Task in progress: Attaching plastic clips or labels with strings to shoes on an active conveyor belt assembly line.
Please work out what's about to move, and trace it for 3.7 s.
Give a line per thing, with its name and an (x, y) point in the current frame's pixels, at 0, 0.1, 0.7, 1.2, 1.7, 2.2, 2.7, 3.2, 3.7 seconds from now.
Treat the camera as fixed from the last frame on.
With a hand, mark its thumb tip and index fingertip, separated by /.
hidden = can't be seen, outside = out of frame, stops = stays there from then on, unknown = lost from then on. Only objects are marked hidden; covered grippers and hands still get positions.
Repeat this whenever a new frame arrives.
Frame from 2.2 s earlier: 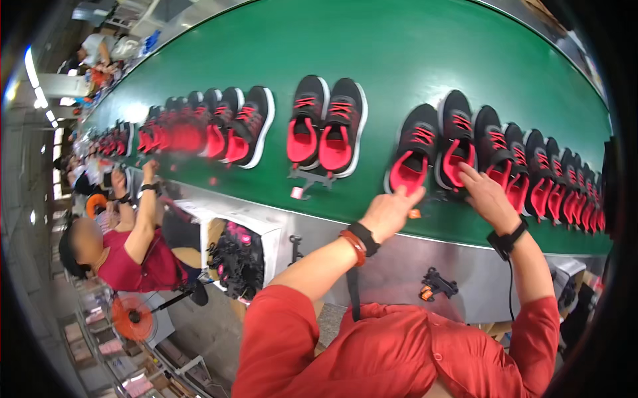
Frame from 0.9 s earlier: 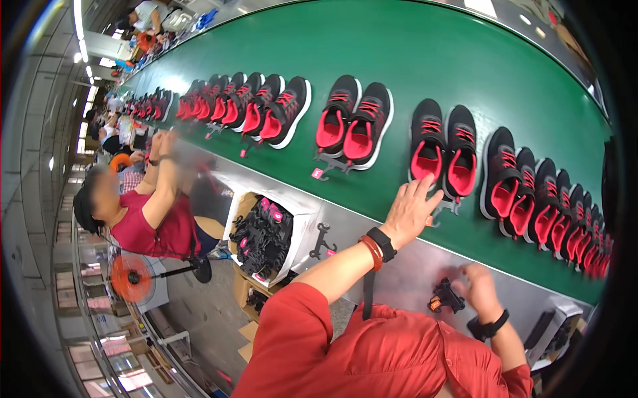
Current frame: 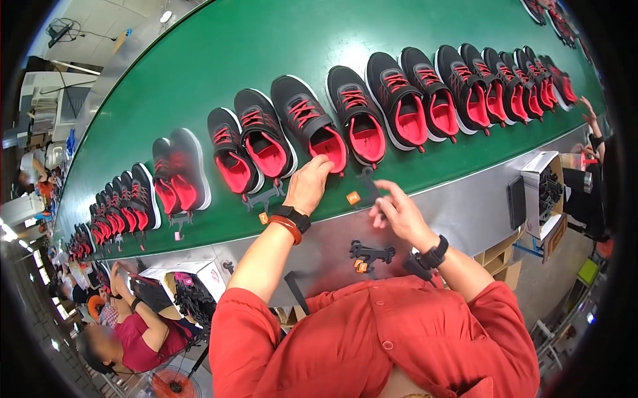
black and pink left sneaker: (310, 124) (307, 125) (309, 124) (304, 126) (307, 128) (293, 122) stops
black and pink right sneaker: (357, 114) (357, 114) (357, 114) (352, 112) (353, 112) (334, 112) stops
black and pink left sneaker: (398, 101) (398, 101) (398, 101) (398, 101) (398, 101) (398, 101) (389, 98) (379, 101) (374, 102)
black plastic shoe clip with orange tag: (369, 191) (363, 184) (342, 186) (335, 168) (339, 175) (333, 178) stops
black plastic shoe clip with orange tag: hidden hidden hidden hidden hidden hidden (399, 237) (420, 170) (407, 180)
left hand: (325, 172)/(330, 165) (326, 174)/(331, 167) (329, 183)/(345, 161) (318, 179)/(329, 164) (325, 182)/(335, 171) (344, 176)/(343, 147) (401, 143)/(401, 140) (383, 154)/(385, 150) (383, 153)/(385, 148)
right hand: (378, 203)/(372, 193) (372, 195)/(366, 179) (370, 161)/(362, 150) (374, 166)/(376, 150) (371, 168)/(372, 153) (408, 196)/(403, 185) (414, 240)/(419, 232) (419, 178)/(415, 180) (408, 184)/(403, 186)

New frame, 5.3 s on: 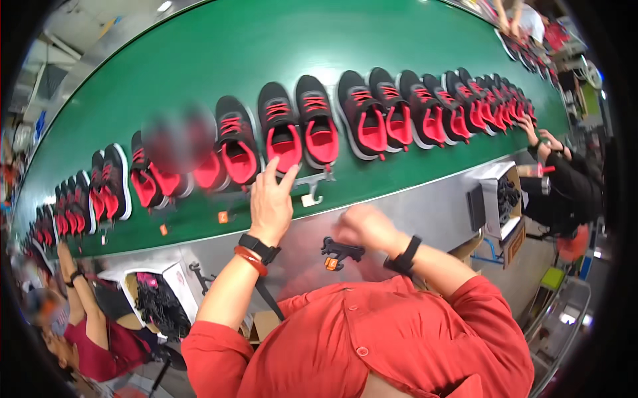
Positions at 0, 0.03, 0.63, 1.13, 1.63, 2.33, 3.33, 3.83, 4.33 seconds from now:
black and pink left sneaker: (280, 127) (277, 128) (252, 139) stops
black and pink left sneaker: (362, 114) (362, 114) (359, 114) (356, 115) (353, 117) stops
black and pink right sneaker: (391, 109) (391, 109) (391, 109) (391, 109) (387, 111) (382, 112) (375, 114) stops
black plastic shoe clip with orange tag: (342, 249) (338, 250) (386, 192) (374, 181) (383, 160) stops
black plastic shoe clip with orange tag: hidden hidden hidden hidden hidden (380, 239) (434, 162) (419, 171) (427, 168)
left hand: (281, 194)/(299, 168) (281, 192)/(297, 166) (355, 155)/(360, 148) (348, 161)/(357, 147) (353, 171)/(363, 159) (350, 181)/(373, 156) (413, 149)/(417, 139) (414, 149)/(415, 142) (417, 164)/(432, 147)
right hand: (347, 227)/(349, 215) (342, 248)/(347, 235) (381, 190)/(381, 193) (369, 179)/(365, 187) (397, 159)/(396, 145) (402, 149)/(402, 135) (437, 170)/(430, 160) (425, 178)/(416, 168) (439, 160)/(430, 165)

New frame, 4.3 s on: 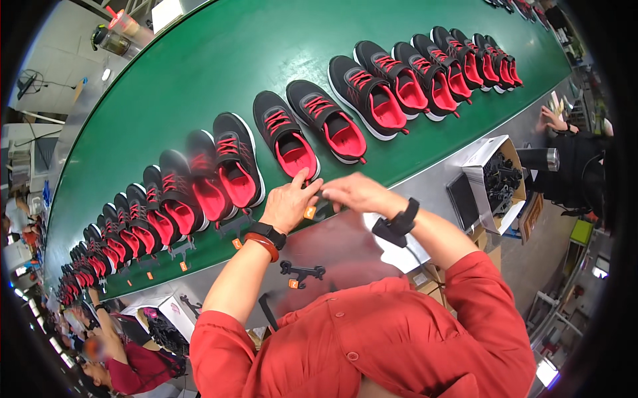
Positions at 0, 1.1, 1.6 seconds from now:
black and pink left sneaker: (286, 137) (277, 146) (269, 227)
black and pink right sneaker: (326, 121) (303, 140) (322, 204)
black plastic shoe clip with orange tag: (321, 202) (318, 186) (319, 185)
left hand: (310, 199)/(323, 174) (293, 205)/(304, 182) unknown
right hand: (327, 193)/(325, 197) (340, 165)/(333, 161) (331, 273)/(325, 256)

